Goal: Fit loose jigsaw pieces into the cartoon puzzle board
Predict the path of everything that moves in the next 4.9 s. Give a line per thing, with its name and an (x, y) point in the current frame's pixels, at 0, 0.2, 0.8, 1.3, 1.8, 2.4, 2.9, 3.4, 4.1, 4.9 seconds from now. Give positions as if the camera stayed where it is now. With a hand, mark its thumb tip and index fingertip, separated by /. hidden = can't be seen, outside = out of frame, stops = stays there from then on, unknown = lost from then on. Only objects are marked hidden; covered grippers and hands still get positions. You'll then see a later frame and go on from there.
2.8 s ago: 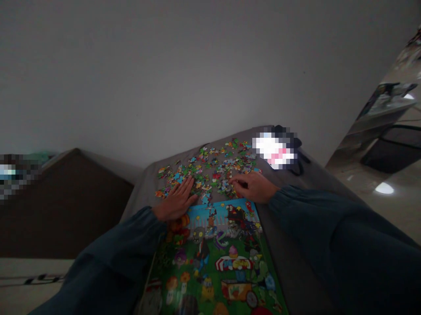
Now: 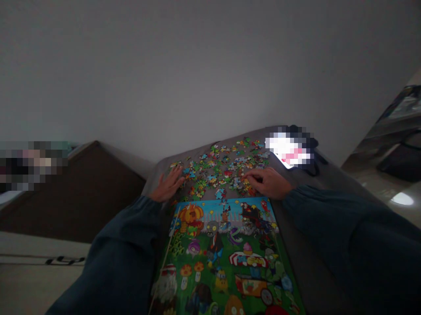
left hand: (183, 178)/(183, 167) (181, 170)/(177, 162) (180, 179)/(178, 171) (187, 177)/(185, 168) (190, 176)/(186, 169) (187, 176)/(182, 168) (184, 175)/(180, 166) (177, 175)/(174, 169) (182, 166)/(177, 160) (198, 162)/(193, 156)

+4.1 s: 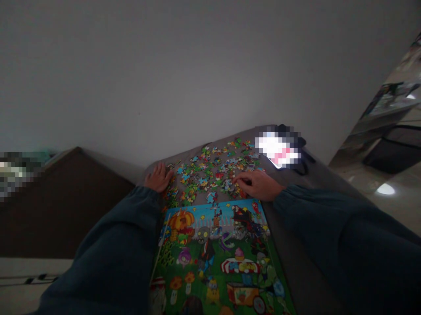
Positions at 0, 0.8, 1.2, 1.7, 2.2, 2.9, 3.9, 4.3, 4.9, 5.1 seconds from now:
left hand: (173, 170)/(167, 164) (189, 166)/(184, 160) (171, 176)/(170, 170) (169, 193)/(167, 182) (169, 205)/(165, 191) (165, 192)/(169, 179) (192, 211)/(196, 192) (189, 210)/(190, 190) (177, 210)/(182, 193) (176, 206)/(182, 198)
right hand: (239, 183)/(233, 185) (239, 183)/(233, 185) (238, 182)/(234, 186) (238, 182)/(235, 185) (236, 184)/(234, 186) (237, 185)/(235, 187) (238, 184)/(235, 185) (243, 174)/(238, 174) (238, 202)/(234, 197) (240, 205)/(239, 203)

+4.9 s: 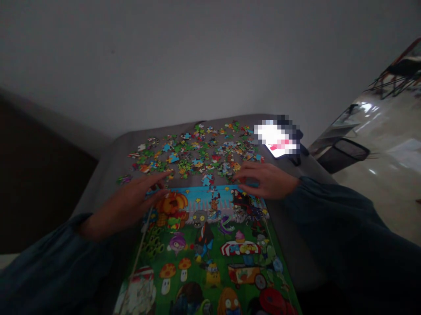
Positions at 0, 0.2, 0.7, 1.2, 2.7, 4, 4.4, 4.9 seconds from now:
left hand: (167, 192)/(171, 174) (164, 187)/(169, 179) (164, 187)/(171, 184) (172, 209)/(176, 181) (179, 186)/(181, 175) (182, 181)/(178, 181) (181, 182)/(179, 182) (182, 184)/(180, 184)
right hand: (240, 186)/(234, 181) (240, 190)/(237, 188) (248, 189)/(242, 191) (244, 189)/(243, 187) (258, 165)/(255, 160) (240, 156)/(233, 155) (223, 161)/(223, 155) (226, 161)/(226, 159)

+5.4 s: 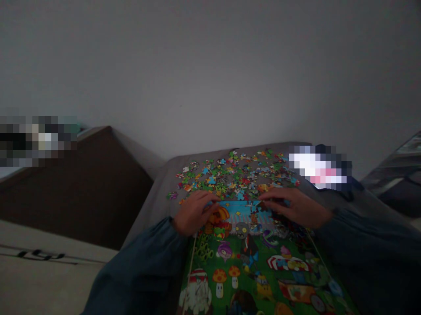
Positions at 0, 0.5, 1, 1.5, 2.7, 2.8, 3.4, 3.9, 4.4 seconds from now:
left hand: (218, 205)/(220, 203) (230, 225)/(236, 223) (241, 282)/(262, 265) outside (191, 165)/(201, 164) (194, 172)/(201, 172) (199, 196)/(202, 191) (200, 196)/(196, 193) (195, 189)/(194, 193)
right hand: (264, 205)/(257, 202) (258, 228)/(246, 227) (255, 220)/(248, 222) (255, 223)/(248, 224) (256, 222)/(249, 224) (255, 222)/(249, 224) (256, 219)/(249, 219) (256, 220)/(249, 222) (257, 221)/(250, 223)

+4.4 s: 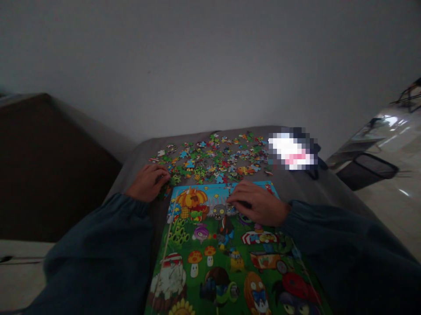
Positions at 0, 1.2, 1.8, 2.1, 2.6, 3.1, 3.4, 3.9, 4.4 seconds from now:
green patterned jigsaw piece: (166, 182) (200, 204) (203, 202) (203, 205) (203, 209) (203, 213) stops
left hand: (170, 176)/(169, 179) (200, 203)/(202, 208) (202, 200)/(207, 202) (201, 203)/(211, 202) (202, 209)/(216, 207) (169, 181)/(168, 175) (170, 185)/(169, 176) (185, 186)/(186, 176) (173, 171)/(175, 167)

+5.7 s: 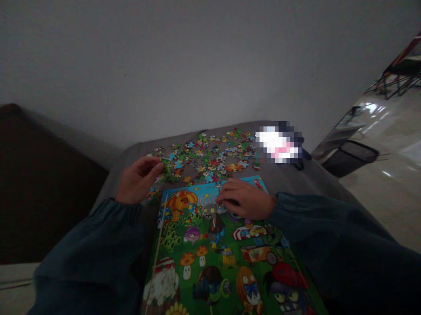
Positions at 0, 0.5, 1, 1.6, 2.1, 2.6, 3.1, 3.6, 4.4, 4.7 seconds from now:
green jigsaw piece: (166, 167) (205, 210) (199, 209) (203, 216) stops
green patterned jigsaw piece: (193, 214) (199, 215) (204, 215) (209, 220) stops
left hand: (166, 167)/(164, 165) (200, 208)/(202, 209) (194, 213)/(196, 208) (202, 225)/(205, 215) (201, 220)/(206, 213) (199, 217)/(205, 214) (200, 219)/(205, 212) (204, 225)/(209, 209) (205, 220)/(210, 209) (203, 224)/(211, 209)
right hand: (223, 203)/(217, 205) (222, 202)/(215, 204) (221, 238)/(206, 224) (219, 221)/(210, 220) stops

